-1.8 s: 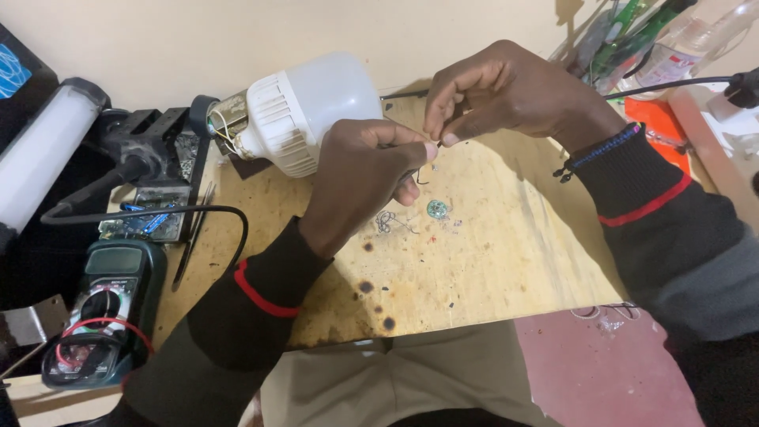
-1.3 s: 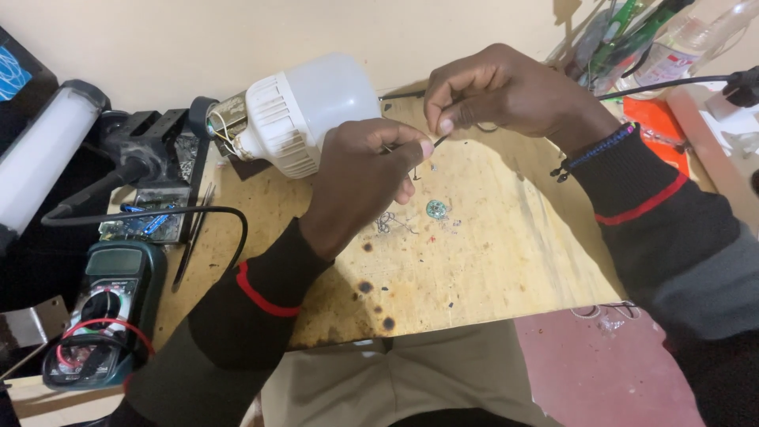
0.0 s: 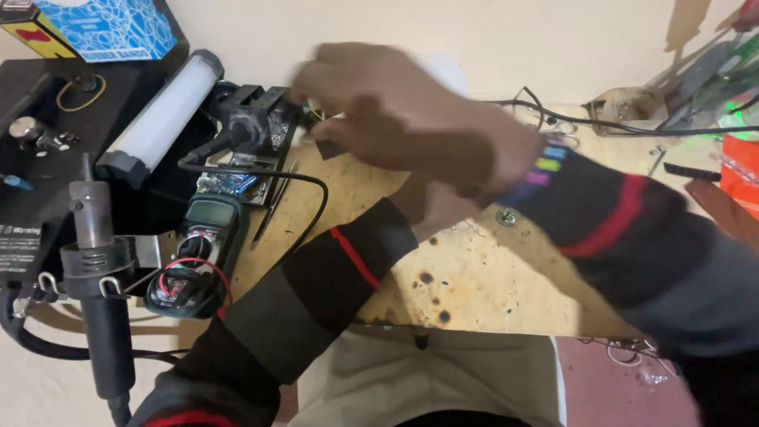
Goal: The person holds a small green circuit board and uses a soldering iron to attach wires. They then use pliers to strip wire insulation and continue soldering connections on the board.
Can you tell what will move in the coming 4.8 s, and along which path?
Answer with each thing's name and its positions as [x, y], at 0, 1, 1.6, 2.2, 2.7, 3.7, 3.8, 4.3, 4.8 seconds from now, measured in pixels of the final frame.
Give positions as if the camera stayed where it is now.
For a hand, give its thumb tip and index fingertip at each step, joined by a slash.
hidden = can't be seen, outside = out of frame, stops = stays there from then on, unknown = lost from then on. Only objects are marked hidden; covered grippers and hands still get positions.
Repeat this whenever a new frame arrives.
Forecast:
black soldering iron: [219, 145] [620, 21] [625, 95] [624, 99] [613, 101] [626, 118] [623, 119] [633, 115] [576, 149]
thin stranded wire: hidden [512, 156] [518, 162] [510, 168] [502, 180] stops
short black wire sleeve: [540, 107] [538, 135] [543, 138] [535, 138] [526, 143] [519, 141] [519, 142] [526, 143] [526, 166]
left hand: [487, 174]/[469, 186] [496, 171]/[492, 188] [497, 169]/[491, 188] [500, 181]/[515, 183] [477, 199]/[488, 205] [494, 186]/[482, 204] [493, 186]/[481, 206] [503, 183]/[501, 189] [508, 184]/[507, 184]
right hand: [318, 131]/[289, 99] [676, 8]/[661, 18] [635, 59]/[628, 79] [586, 91]/[615, 85] [580, 100]/[592, 99] [578, 116]/[594, 119] [574, 120]/[590, 124] [577, 115]/[593, 115] [549, 159]/[533, 149]

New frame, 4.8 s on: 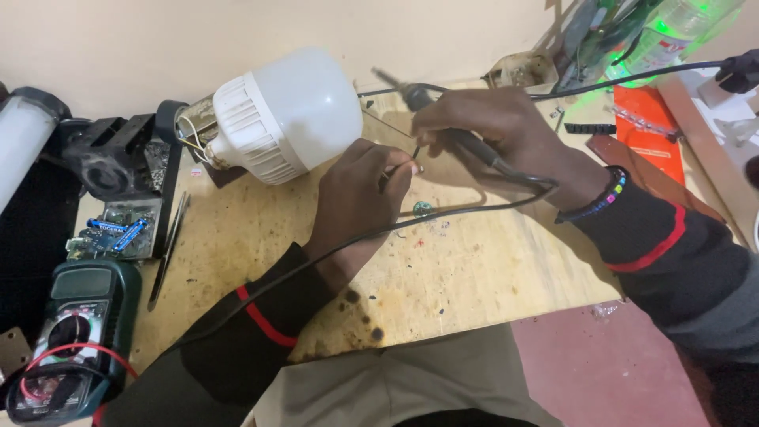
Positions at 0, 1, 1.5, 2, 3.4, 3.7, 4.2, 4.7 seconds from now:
black soldering iron: [448, 123] [475, 80] [486, 61] [487, 76] [459, 105] [447, 126] [444, 131] [488, 44]
short black wire sleeve: [417, 147] [420, 118] [416, 123] [417, 122] [417, 113] [416, 137] [421, 128] [426, 120]
left hand: [409, 168]/[409, 167] [395, 170]/[404, 178] [388, 184]/[387, 203] [387, 195]/[393, 208] [396, 169]/[399, 174] [402, 163]/[403, 159] [407, 157]/[395, 174] [389, 178]/[390, 189]
right hand: [430, 138]/[414, 130] [450, 96]/[430, 81] [478, 45]/[457, 65] [460, 103]/[467, 78] [441, 123]/[422, 103] [425, 140]/[410, 138] [420, 141]/[406, 146] [483, 65]/[446, 22]

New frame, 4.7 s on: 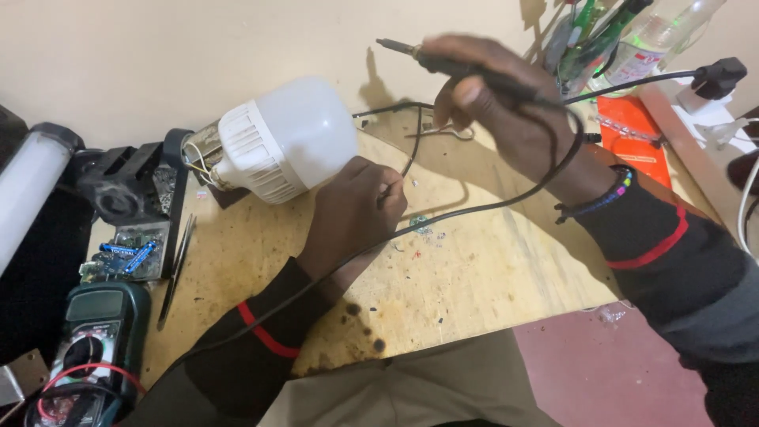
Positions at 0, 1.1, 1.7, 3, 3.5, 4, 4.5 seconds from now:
black soldering iron: [468, 72] [473, 85] [473, 116] [477, 122] stops
short black wire sleeve: [419, 140] [428, 144] [424, 155] [426, 141] stops
left hand: [386, 195]/[387, 205] [386, 185]/[391, 192] [381, 186]/[391, 190] [380, 189]/[386, 197] stops
right hand: [464, 91]/[430, 53] [448, 102]/[465, 79] [446, 137]/[450, 128] [460, 154]/[459, 139] [456, 154]/[458, 142] stops

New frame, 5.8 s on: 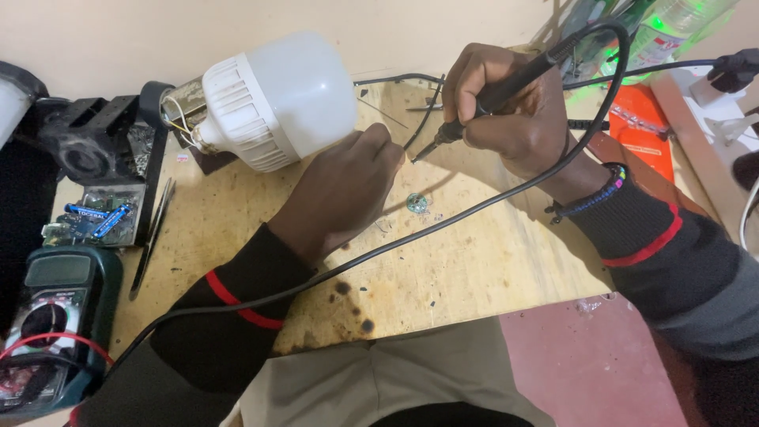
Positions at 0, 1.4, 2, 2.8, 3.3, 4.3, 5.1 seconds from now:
black soldering iron: [487, 101] [488, 105] [494, 101] [495, 80] [478, 70] [458, 90] [342, 68]
thin stranded wire: [404, 151] [404, 152] [405, 152] [404, 150] [391, 140] [387, 133] hidden
short black wire sleeve: [429, 111] [429, 112] [429, 112] [425, 117] [411, 55] [397, 44] [521, 83]
left hand: [382, 166]/[388, 170] [380, 167]/[387, 173] [387, 164]/[387, 174] [391, 162]/[386, 169] [391, 164]/[391, 157] [387, 149]/[386, 140] [407, 139]/[383, 128]
right hand: [461, 129]/[467, 122] [461, 131]/[466, 126] [465, 128]/[472, 120] [457, 95]/[472, 88] [446, 91]/[432, 80] [416, 130]/[415, 110] [315, 89]/[299, 57]

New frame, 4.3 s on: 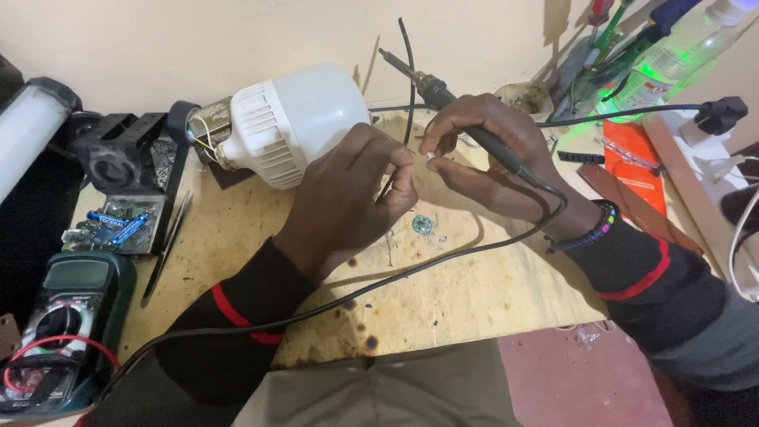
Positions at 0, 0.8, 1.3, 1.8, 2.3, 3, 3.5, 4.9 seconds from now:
black soldering iron: [471, 126] [358, 100] [271, 128] [107, 203] stops
small metal scissors: [445, 139] [445, 139] [445, 139] [445, 139] [452, 137] [468, 145] [465, 152] [463, 155]
thin stranded wire: [401, 159] hidden hidden [433, 167] [418, 163] [422, 165] [414, 158] [412, 165]
short black wire sleeve: [413, 81] [523, 118] [570, 134] [456, 127] [441, 124] [438, 127] [442, 103] [433, 101]
left hand: [399, 173]/[398, 165] [416, 164]/[394, 153] [457, 154]/[445, 156] [438, 166]/[431, 170] [415, 169]/[421, 162] [419, 168]/[430, 160] [421, 154]/[425, 146] [423, 158]/[418, 155]
right hand: [428, 157]/[428, 139] [344, 119]/[327, 89] [240, 129]/[244, 128] [432, 58]/[426, 30] [465, 132]/[464, 123] [478, 143]/[477, 137] [481, 153]/[469, 133] [474, 163]/[477, 141]

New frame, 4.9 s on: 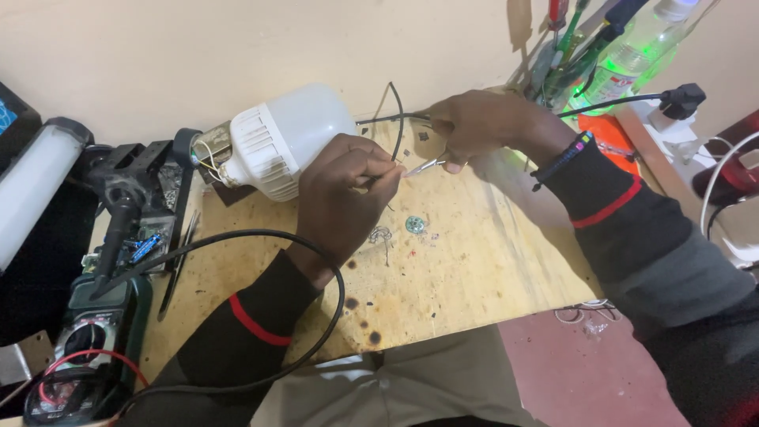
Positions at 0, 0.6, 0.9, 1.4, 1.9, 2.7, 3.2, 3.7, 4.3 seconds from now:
small metal scissors: [435, 161] [435, 80] [438, 102] [431, 148] [426, 157] [424, 163] [425, 167] [428, 166] [449, 150]
thin stranded wire: [388, 174] [380, 160] [377, 157] [367, 157] [369, 155] [373, 158] stops
short black wire sleeve: [401, 116] [392, 87] [385, 111] [386, 108] stops
left hand: [398, 168]/[392, 165] [383, 164]/[378, 176] [380, 156]/[373, 172] [377, 150]/[378, 167] [381, 149]/[383, 156] [386, 157]/[386, 169] [389, 160]/[389, 169] [390, 160]/[391, 171] [375, 141]/[379, 150]
right hand: [450, 168]/[452, 148] [447, 106]/[470, 91] [461, 124]/[474, 114] [450, 166]/[427, 150] [444, 175]/[420, 162] [438, 175]/[426, 167] [443, 175]/[429, 172] [445, 169]/[429, 168] [482, 142]/[455, 146]

